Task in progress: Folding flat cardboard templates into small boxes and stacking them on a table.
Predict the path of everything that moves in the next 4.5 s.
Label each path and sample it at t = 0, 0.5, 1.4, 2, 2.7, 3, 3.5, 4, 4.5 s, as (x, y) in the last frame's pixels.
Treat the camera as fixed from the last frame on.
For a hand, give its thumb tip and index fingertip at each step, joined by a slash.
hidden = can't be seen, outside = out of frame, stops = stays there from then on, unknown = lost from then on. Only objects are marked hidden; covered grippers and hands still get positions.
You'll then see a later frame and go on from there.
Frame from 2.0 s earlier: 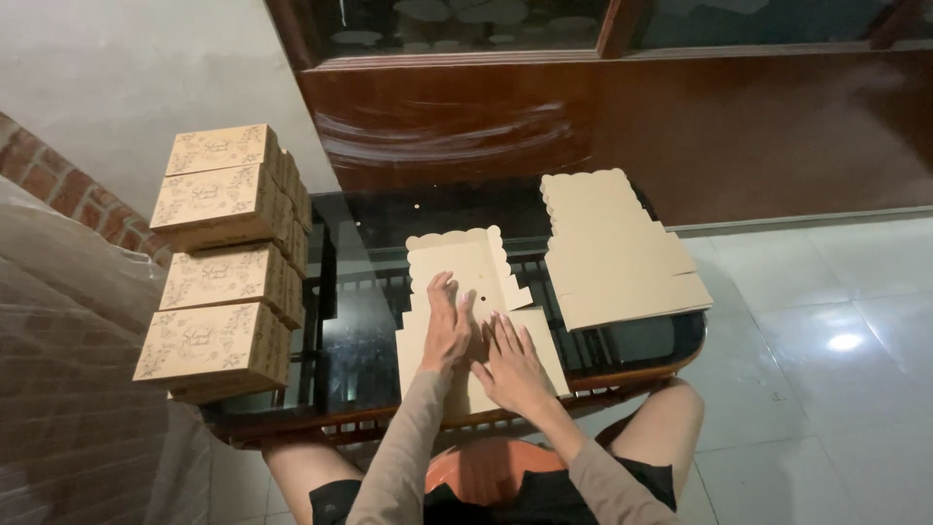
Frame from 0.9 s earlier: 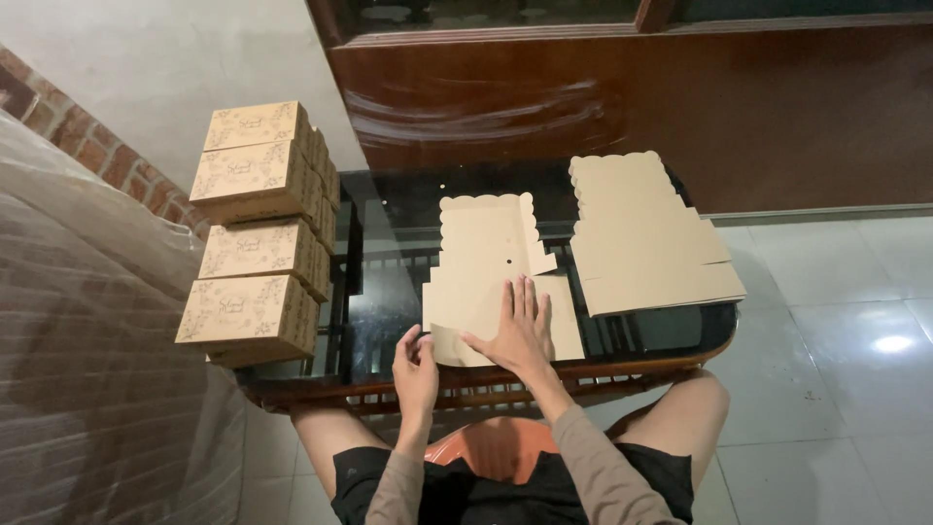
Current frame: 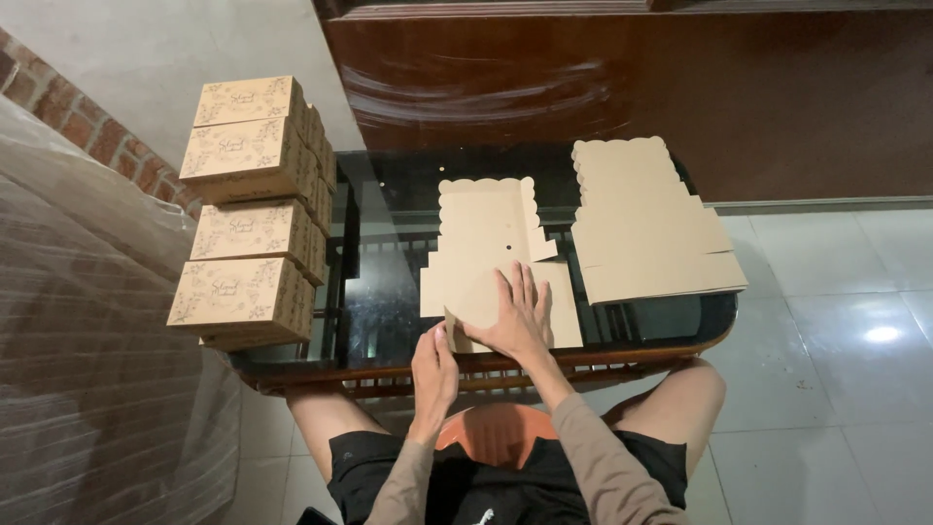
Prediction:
left hand: (439, 330)/(450, 323) (464, 356)/(465, 331) (479, 368)/(462, 339) (477, 369)/(459, 345) (460, 321)/(424, 308) (473, 318)/(435, 299) (464, 313)/(461, 283) (464, 318)/(457, 299) (467, 325)/(458, 301)
right hand: (455, 329)/(497, 273) (476, 307)/(487, 282) (472, 318)/(486, 279) (472, 316)/(486, 280) (458, 309)/(488, 287) (472, 317)/(489, 288) (487, 308)/(491, 288) (476, 304)/(478, 284) (477, 307)/(471, 286)

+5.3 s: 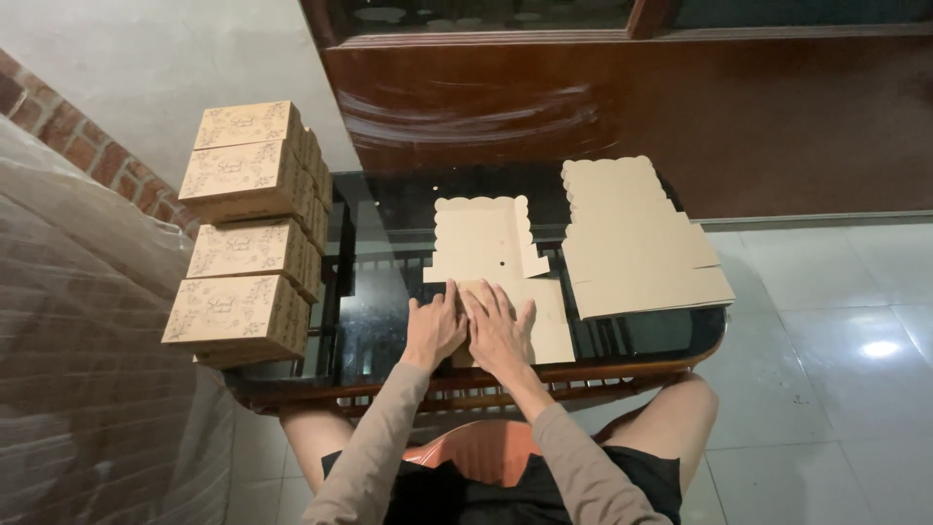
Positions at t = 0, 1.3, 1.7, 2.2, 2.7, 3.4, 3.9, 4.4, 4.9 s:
left hand: (460, 317)/(451, 284) (448, 318)/(448, 288) (448, 340)/(449, 311) (457, 357)/(454, 359) (449, 289)/(423, 281) (462, 291)/(457, 278) (468, 304)/(456, 278) (474, 283)/(454, 256) (471, 312)/(455, 285)
right hand: (473, 320)/(462, 294) (466, 318)/(464, 299) (465, 309)/(464, 299) (460, 303)/(465, 291) (464, 305)/(456, 284) (481, 312)/(475, 270) (472, 303)/(463, 276) (478, 324)/(466, 271) (461, 307)/(465, 276)

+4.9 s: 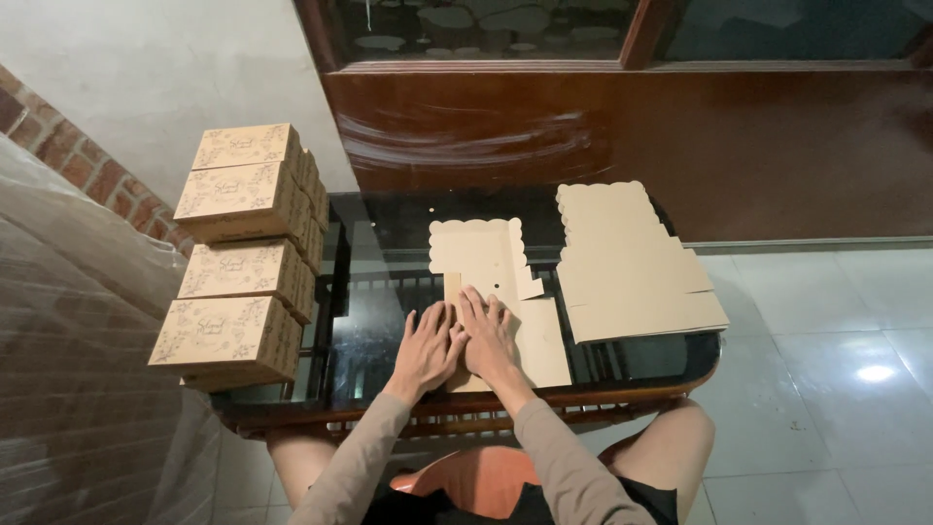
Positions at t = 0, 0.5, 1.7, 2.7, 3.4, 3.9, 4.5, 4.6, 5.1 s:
left hand: (467, 334)/(451, 307) (458, 295)/(444, 278) (443, 364)/(438, 358) (457, 290)/(431, 290) (448, 293)/(430, 286) (443, 283)/(421, 274) (457, 285)/(457, 287) (453, 290)/(453, 297) (464, 307)/(450, 294)
right hand: (457, 329)/(461, 298) (460, 329)/(462, 304) (453, 314)/(456, 282) (456, 331)/(463, 294) (493, 363)/(460, 290) (466, 338)/(459, 288) stops

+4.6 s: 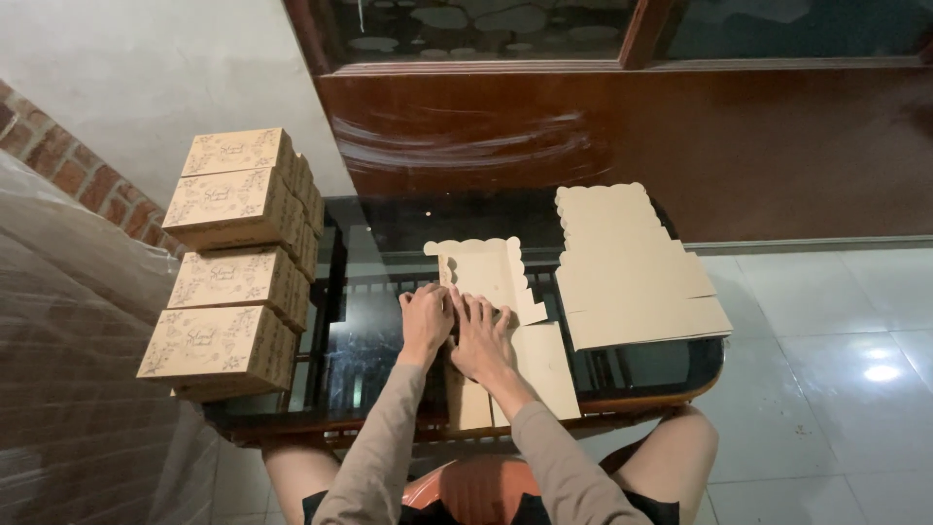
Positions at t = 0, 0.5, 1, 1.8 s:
left hand: (449, 297)/(449, 304) (460, 316)/(446, 302) (452, 282)/(440, 265) (436, 314)/(441, 294)
right hand: (462, 343)/(453, 288) (458, 344)/(453, 298) (453, 340)/(457, 305) (454, 311)/(448, 290)

